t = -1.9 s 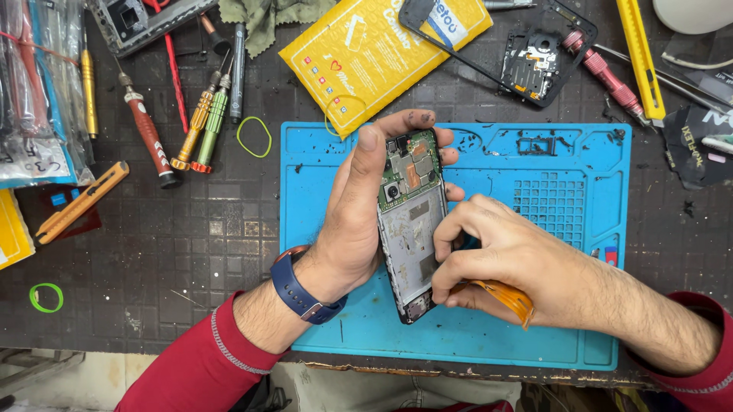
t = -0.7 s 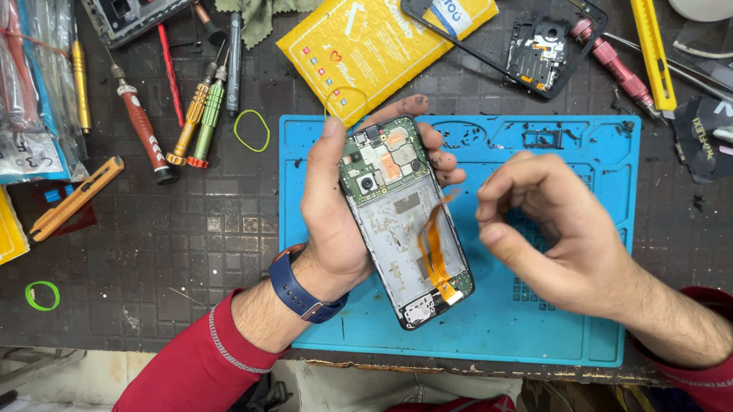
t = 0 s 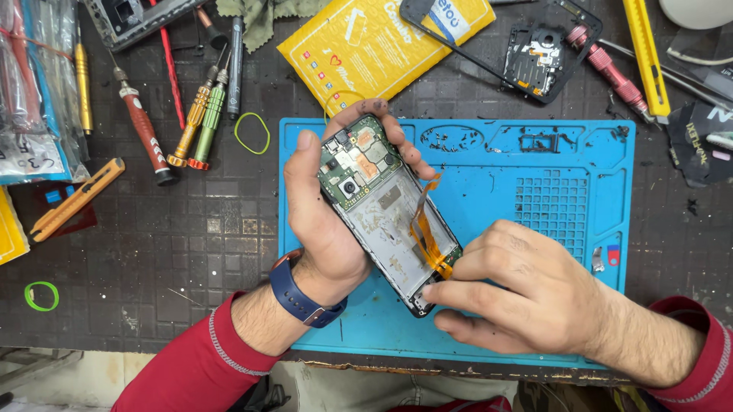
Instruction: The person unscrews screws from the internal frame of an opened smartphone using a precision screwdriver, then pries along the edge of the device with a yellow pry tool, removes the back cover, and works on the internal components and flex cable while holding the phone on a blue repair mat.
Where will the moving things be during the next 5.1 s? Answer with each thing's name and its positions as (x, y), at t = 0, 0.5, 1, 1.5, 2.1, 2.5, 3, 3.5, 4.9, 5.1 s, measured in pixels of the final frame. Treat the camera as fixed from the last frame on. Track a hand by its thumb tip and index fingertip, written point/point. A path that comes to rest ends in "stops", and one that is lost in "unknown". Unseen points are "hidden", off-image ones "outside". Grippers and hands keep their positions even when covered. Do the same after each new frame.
left hand: (300, 133)/(378, 115) (302, 146)/(370, 126) (306, 139)/(366, 124) (310, 139)/(372, 126) (321, 138)/(380, 126) (330, 149)/(385, 131) (331, 148)/(382, 126) (331, 147)/(381, 127) stops
right hand: (437, 311)/(434, 287) (434, 308)/(439, 290) (455, 321)/(451, 295) (437, 313)/(427, 276) (438, 311)/(426, 281) (451, 292)/(436, 273) (443, 319)/(431, 295) (441, 314)/(438, 299) (440, 322)/(433, 301) (439, 320)/(433, 299)

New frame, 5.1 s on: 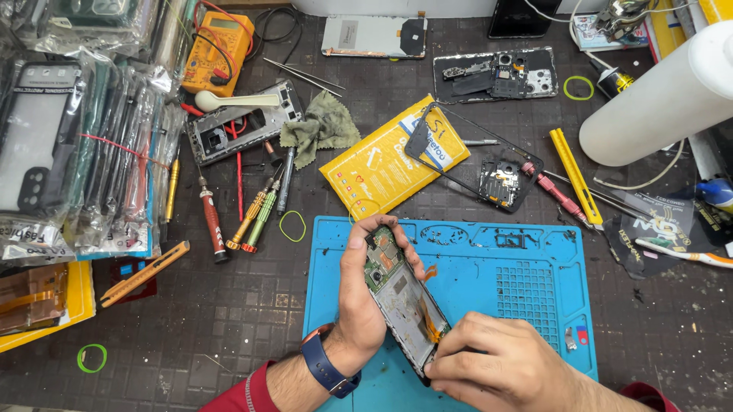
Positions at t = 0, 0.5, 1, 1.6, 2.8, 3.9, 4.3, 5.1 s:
opened smartphone with orange flex cable: (405, 301) (405, 301) (404, 300) (407, 300) (406, 295) (379, 300) (377, 296) (376, 296)
yellow utility knife: (576, 179) (576, 179) (576, 179) (576, 179) (576, 179) (613, 297) (531, 370) outside
left hand: (355, 239)/(393, 226) (355, 237)/(393, 225) (353, 233)/(392, 224) (354, 233)/(392, 224) (350, 233)/(395, 214) (316, 279)/(355, 226) (317, 272)/(351, 232) (317, 271)/(348, 235)
right hand: (439, 392)/(432, 370) (437, 387)/(433, 371) (441, 386)/(433, 366) (441, 382)/(442, 368) (535, 254)/(544, 256) (551, 284)/(571, 272) (483, 378)/(463, 352) outside/(456, 407)

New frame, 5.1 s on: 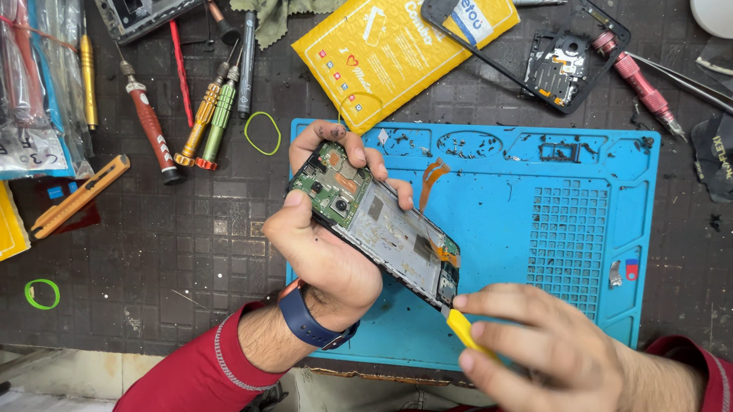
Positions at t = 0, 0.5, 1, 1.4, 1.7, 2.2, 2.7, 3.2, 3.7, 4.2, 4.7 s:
yellow utility knife: (504, 366) (577, 367) (595, 349) (478, 352) (538, 380) (577, 311) (472, 369) (627, 334) (596, 319) (515, 369) (479, 354)
left hand: (293, 194)/(337, 142) (293, 190)/(338, 142) (296, 190)/(336, 142) (298, 187)/(335, 137) (299, 187)/(336, 135) (302, 197)/(339, 142) (300, 197)/(341, 141) (300, 199)/(340, 141) (299, 211)/(325, 149) (300, 214)/(322, 151) (299, 210)/(320, 155)
right hand: (476, 357)/(474, 354) (504, 349)/(508, 329) (500, 343)/(503, 316) (472, 337)/(457, 350) (496, 356)/(500, 349) (501, 327)/(499, 308) (462, 365)/(458, 368) (539, 327)/(532, 299) (521, 327)/(507, 301) (483, 360)/(483, 348) (462, 345)/(453, 353)

